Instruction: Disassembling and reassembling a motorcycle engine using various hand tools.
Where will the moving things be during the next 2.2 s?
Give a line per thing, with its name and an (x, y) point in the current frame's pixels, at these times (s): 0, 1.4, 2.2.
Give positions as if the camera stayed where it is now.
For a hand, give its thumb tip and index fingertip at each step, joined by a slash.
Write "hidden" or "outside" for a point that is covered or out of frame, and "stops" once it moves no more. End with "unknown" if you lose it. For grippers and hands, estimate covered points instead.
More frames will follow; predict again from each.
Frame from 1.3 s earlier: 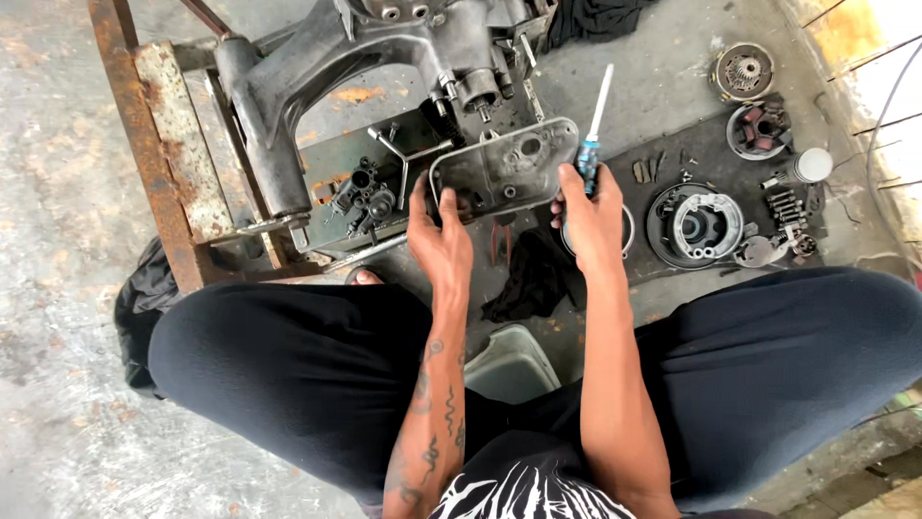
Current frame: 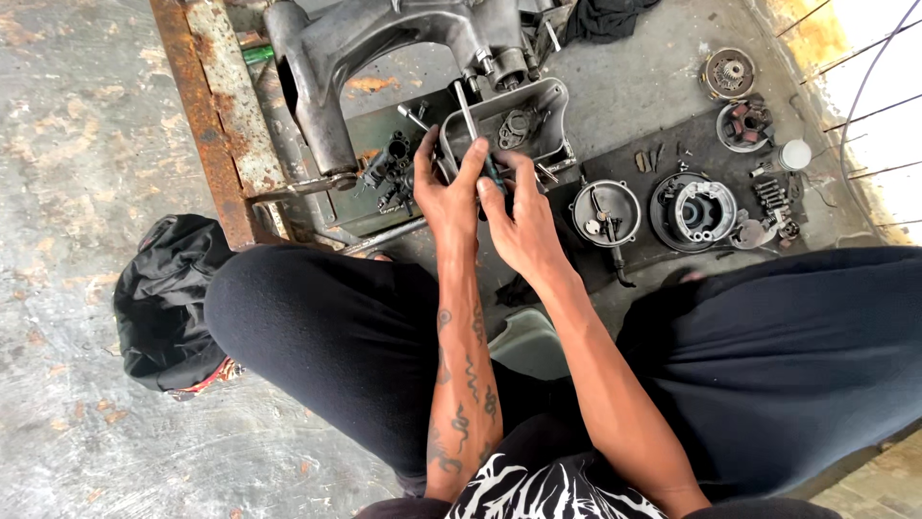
gray metal engine casing: (504, 133) (447, 120) (445, 244)
blue and black screwdriver: (478, 141) (406, 179) (413, 296)
left hand: (481, 140)/(434, 128) (394, 167)/(360, 138) (403, 287)/(380, 268)
right hand: (487, 177)/(494, 153) (538, 120)/(514, 147) (502, 270)/(515, 284)

